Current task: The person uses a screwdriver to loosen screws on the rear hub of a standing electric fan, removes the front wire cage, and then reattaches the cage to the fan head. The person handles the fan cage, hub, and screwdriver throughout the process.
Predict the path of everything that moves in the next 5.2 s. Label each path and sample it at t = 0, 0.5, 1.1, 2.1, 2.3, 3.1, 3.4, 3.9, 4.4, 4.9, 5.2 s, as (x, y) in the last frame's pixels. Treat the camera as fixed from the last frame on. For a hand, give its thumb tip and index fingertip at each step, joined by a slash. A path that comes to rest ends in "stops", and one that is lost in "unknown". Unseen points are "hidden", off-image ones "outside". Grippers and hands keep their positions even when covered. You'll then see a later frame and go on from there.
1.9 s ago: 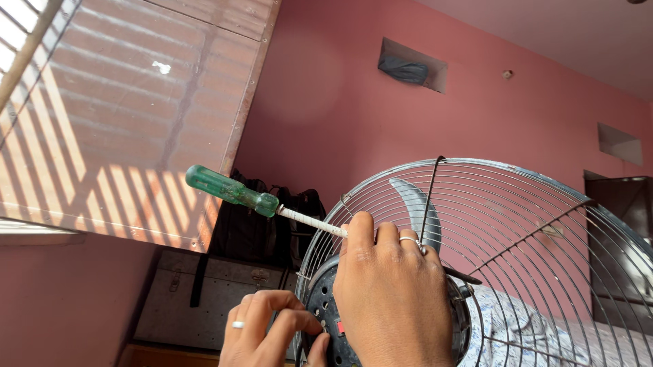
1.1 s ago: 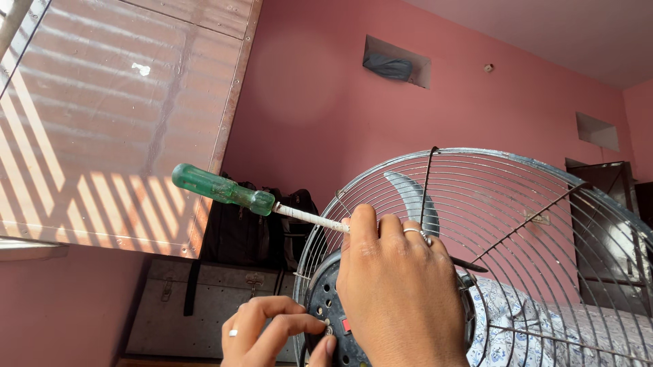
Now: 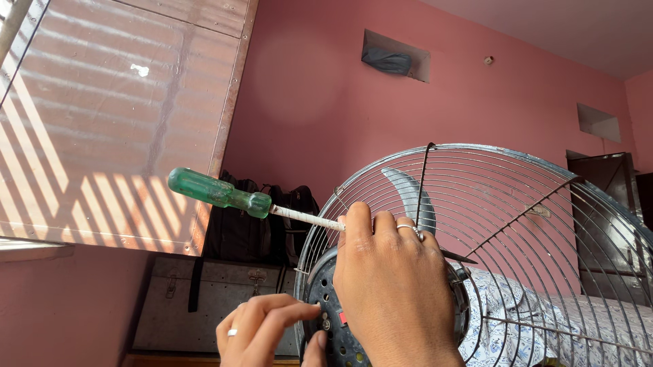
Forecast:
green-handled screwdriver: (298, 215) (298, 216) (299, 219) (308, 223) (305, 224) (296, 228) (290, 223) (290, 227) (298, 236) (298, 241) (296, 243)
small metal screw: (325, 324) (326, 323) (327, 331) (333, 326) (328, 321) (314, 320) (305, 316) (304, 324) (310, 328) (311, 331) (308, 334)
left hand: (320, 339)/(313, 321) (320, 340)/(314, 329) (354, 349)/(313, 328) (339, 330)/(325, 327) (330, 334)/(322, 324) (313, 325)/(302, 315) (304, 328)/(298, 315) (305, 333)/(295, 321) (306, 339)/(299, 327) (308, 343)/(298, 329) (302, 349)/(302, 327)
right hand: (346, 226)/(360, 234) (346, 229)/(360, 236) (345, 232)/(359, 240) (352, 234)/(369, 245) (347, 234)/(364, 246) (335, 242)/(349, 246) (328, 241)/(339, 244) (326, 244)/(338, 244) (328, 245)/(343, 255) stops

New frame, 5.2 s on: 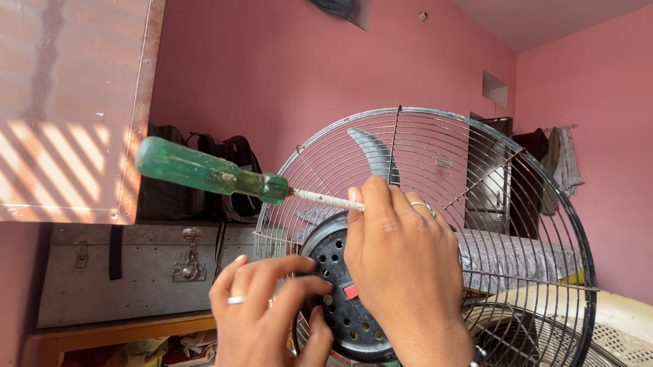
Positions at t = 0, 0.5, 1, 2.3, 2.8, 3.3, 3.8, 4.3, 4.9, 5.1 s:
green-handled screwdriver: (311, 196) (311, 205) (311, 204) (308, 212) (326, 272) (324, 273) (324, 282) (330, 280) (334, 279) (326, 265)
small metal screw: (328, 300) (326, 296) (326, 296) (344, 277) stops
left hand: (320, 317)/(320, 294) (328, 312)/(314, 300) (325, 312)/(313, 298) (325, 314)/(311, 272) (305, 305)/(290, 256) (313, 298)/(286, 247) (295, 279)/(287, 244) (309, 299)/(297, 222) (311, 294)/(301, 229) (316, 282)/(302, 218)
right hand: (352, 199)/(372, 212) (353, 203)/(368, 208) (352, 203)/(367, 208) (348, 198)/(364, 209) (365, 228)/(371, 224) (361, 232)/(367, 225) (361, 233)/(368, 225) (364, 232)/(371, 234) (365, 231)/(374, 236) (363, 229)/(371, 232)

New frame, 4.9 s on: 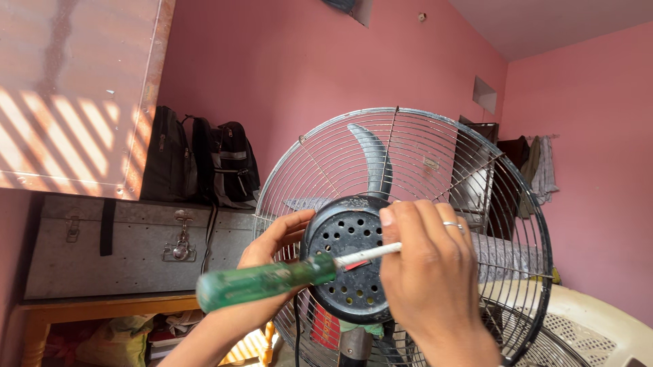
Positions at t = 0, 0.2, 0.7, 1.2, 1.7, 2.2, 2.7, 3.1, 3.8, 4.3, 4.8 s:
green-handled screwdriver: (353, 259) (346, 246) (357, 199) (374, 154) (294, 162) (282, 186) (252, 139) (247, 91) (343, 13) (427, 87) (434, 159)
left hand: (325, 272)/(316, 211) (331, 262)/(317, 201) (378, 165)/(384, 132) (362, 129)/(356, 46) (267, 152)/(254, 57) (268, 154)/(262, 61) (254, 131)/(238, 56) (256, 80)/(249, 8) (346, 35)/outside (441, 94)/(413, 52) (463, 175)/(422, 146)
right hand: (386, 215)/(393, 220) (384, 212)/(390, 216) (399, 174)/(395, 142) (432, 125)/(420, 45) (334, 136)/(330, 61) (309, 155)/(298, 99) (280, 130)/(292, 67) (261, 95)/(288, 48) (347, 39)/outside (439, 96)/(429, 63) (443, 155)/(427, 143)

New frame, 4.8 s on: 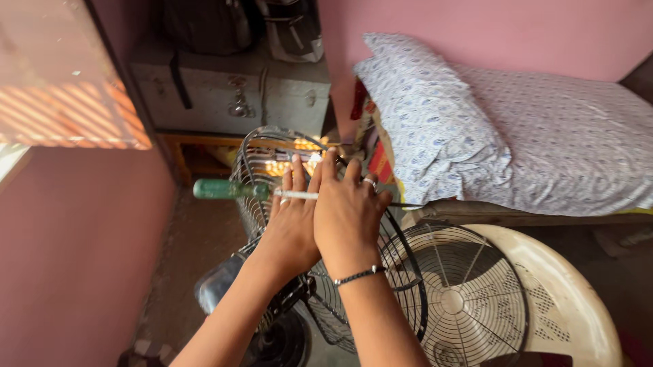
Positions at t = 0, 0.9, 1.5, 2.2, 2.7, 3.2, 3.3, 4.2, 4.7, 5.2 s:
green-handled screwdriver: (301, 195) (293, 149) (288, 145) (308, 160) (427, 223) (477, 262) (476, 269) (443, 277) (436, 293) (434, 323)
round wire front fan grille: (451, 300) (451, 300) (451, 300) (451, 300) (451, 300) (451, 300) (451, 300) (451, 300) (451, 300) (430, 282)
left hand: (338, 217)/(317, 160) (325, 213)/(328, 137) (307, 225)/(321, 142) (321, 229)/(325, 148) (438, 283)/(423, 209) (469, 289)/(472, 235) (466, 293)/(469, 241) (446, 286)/(438, 259) (430, 296)/(434, 291) (428, 326)/(424, 324)
right hand: (327, 185)/(336, 150) (319, 159)/(339, 136) (310, 170)/(334, 140) (331, 188)/(344, 144) (448, 244)/(460, 200) (491, 278)/(500, 240) (488, 282)/(496, 246) (455, 296)/(459, 271) (456, 304)/(453, 282) outside

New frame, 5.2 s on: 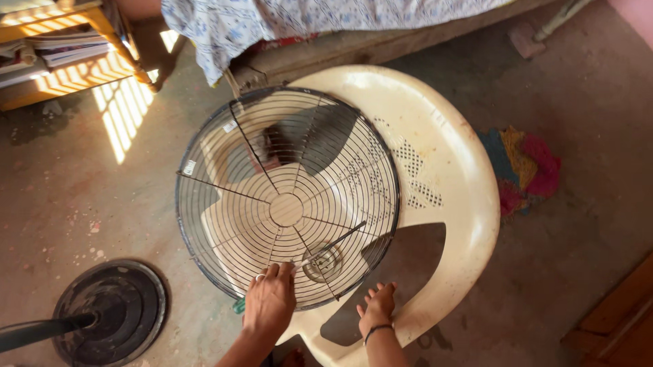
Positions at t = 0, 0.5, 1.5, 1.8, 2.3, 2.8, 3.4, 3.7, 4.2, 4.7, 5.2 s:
green-handled screwdriver: (303, 263) (322, 276) (325, 275) (327, 270) (331, 268) (323, 267) (262, 251) (253, 242) stops
round wire front fan grille: (287, 204) (293, 217) (302, 228) (301, 228) (296, 229) (295, 222) (283, 224) stops
round silver hub cap with logo: (322, 262) (322, 262) (369, 280) (381, 282) (441, 287) (368, 264) (329, 256) (298, 249) (272, 244) (266, 240) (267, 239)
left hand: (293, 273)/(289, 270) (313, 281)/(318, 259) (322, 282)/(322, 266) (324, 278)/(321, 264) (329, 280)/(322, 269) (317, 279)/(319, 266) (270, 265)/(270, 256) (264, 260)/(264, 255) (261, 254)/(270, 257) (276, 256)/(272, 253) (272, 253)/(269, 253)
right hand: (394, 283)/(379, 280) (378, 283)/(367, 279) (367, 277)/(368, 276) (380, 282)/(391, 280) (404, 289)/(425, 281) (334, 274)/(358, 246) (301, 264)/(358, 234) (292, 261)/(338, 235) (267, 260)/(326, 233) (271, 256)/(323, 229) (289, 253)/(316, 237)

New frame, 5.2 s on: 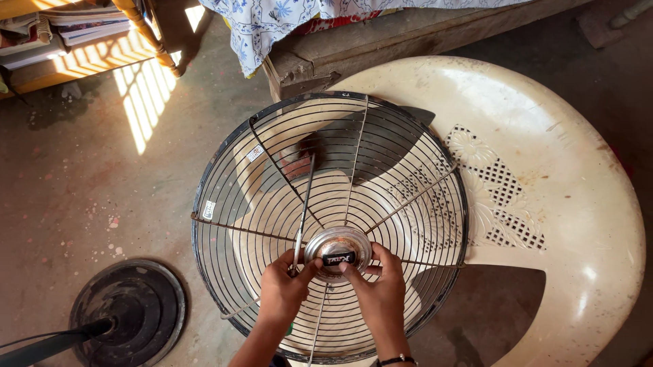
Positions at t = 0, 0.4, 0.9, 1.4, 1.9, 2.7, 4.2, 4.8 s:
green-handled screwdriver: (298, 243) (298, 240) (301, 233) (305, 234) (319, 245) (301, 229) (306, 223) (305, 223)
left hand: (321, 262)/(314, 262) (317, 270)/(316, 255) (320, 261)/(318, 256) (321, 252)/(317, 254) (328, 258)/(324, 247) (328, 254)/(317, 240) (329, 248)/(315, 233) (336, 250)/(313, 234)
right hand: (341, 265)/(370, 246) (347, 276)/(361, 258) (357, 273)/(362, 268) (361, 260)/(358, 264) (347, 274)/(355, 241) (356, 256)/(360, 249) (356, 252)/(369, 247) (353, 244)/(389, 237)

